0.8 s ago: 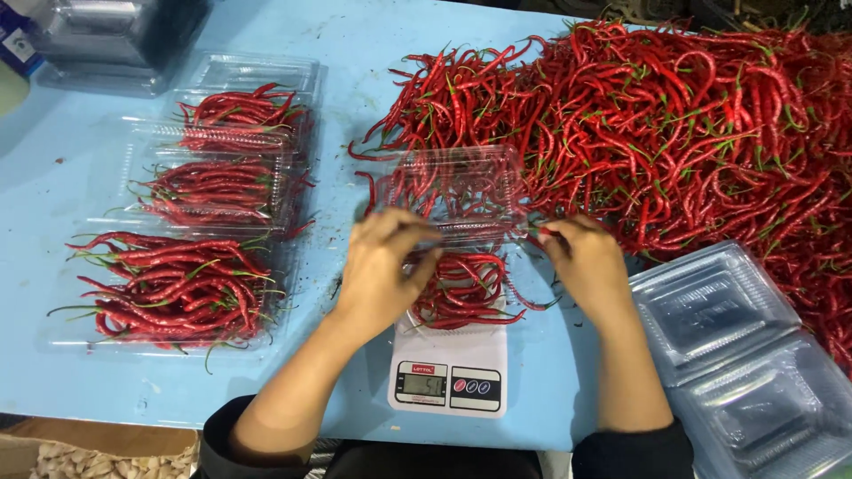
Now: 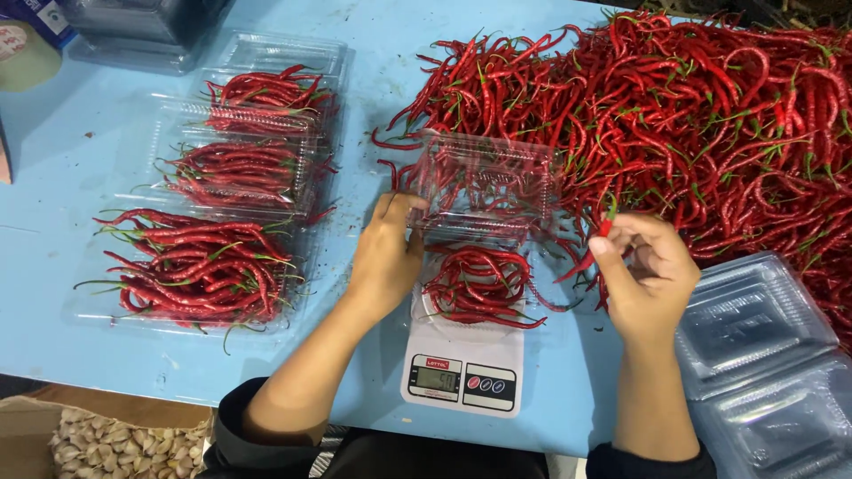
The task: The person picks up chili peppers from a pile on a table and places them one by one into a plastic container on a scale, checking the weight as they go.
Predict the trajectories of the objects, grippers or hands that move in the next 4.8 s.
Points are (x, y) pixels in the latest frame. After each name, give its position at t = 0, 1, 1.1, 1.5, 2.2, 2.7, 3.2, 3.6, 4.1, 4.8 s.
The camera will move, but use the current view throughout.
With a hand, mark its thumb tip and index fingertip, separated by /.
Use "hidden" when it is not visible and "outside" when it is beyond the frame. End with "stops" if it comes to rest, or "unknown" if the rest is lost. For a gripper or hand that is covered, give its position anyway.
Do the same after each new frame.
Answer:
red chili pepper: (594, 247) (480, 259) (479, 259) (477, 260) (480, 257) (480, 257) (480, 257) hidden hidden hidden
red chili pepper: (541, 297) hidden hidden hidden (544, 297) (543, 289) (569, 238) (490, 290) (494, 275) hidden
left hand: (412, 235)/(422, 209) (442, 260)/(445, 252) (441, 261)/(441, 255) (435, 261)/(438, 261) (431, 245)/(443, 237) (426, 239)/(440, 231) (426, 236)/(438, 227) (455, 266)/(464, 260) (424, 235)/(421, 222) (413, 237)/(416, 227)
right hand: (595, 238)/(610, 217) (516, 272)/(514, 263) (517, 269)/(513, 260) (512, 272)/(507, 265) (554, 293)/(553, 287) (547, 296)/(552, 298) (585, 270)/(574, 254) (525, 310)/(521, 304) (534, 294)/(531, 289) (505, 328)/(508, 325)

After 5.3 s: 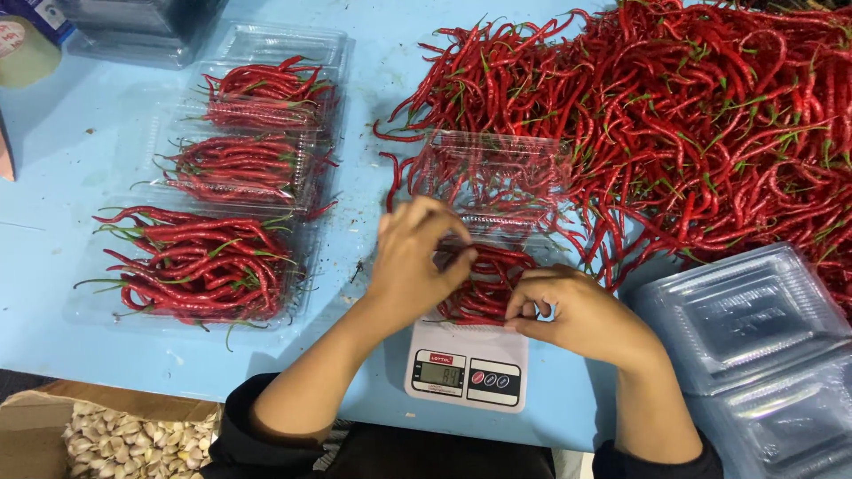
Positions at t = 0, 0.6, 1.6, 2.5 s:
left hand: (467, 256)/(464, 246) (449, 228)/(447, 224) (441, 227)/(426, 205) (429, 221)/(428, 204)
right hand: (508, 325)/(516, 322) (592, 221)/(615, 187) (604, 187)/(614, 173) (566, 195)/(606, 166)

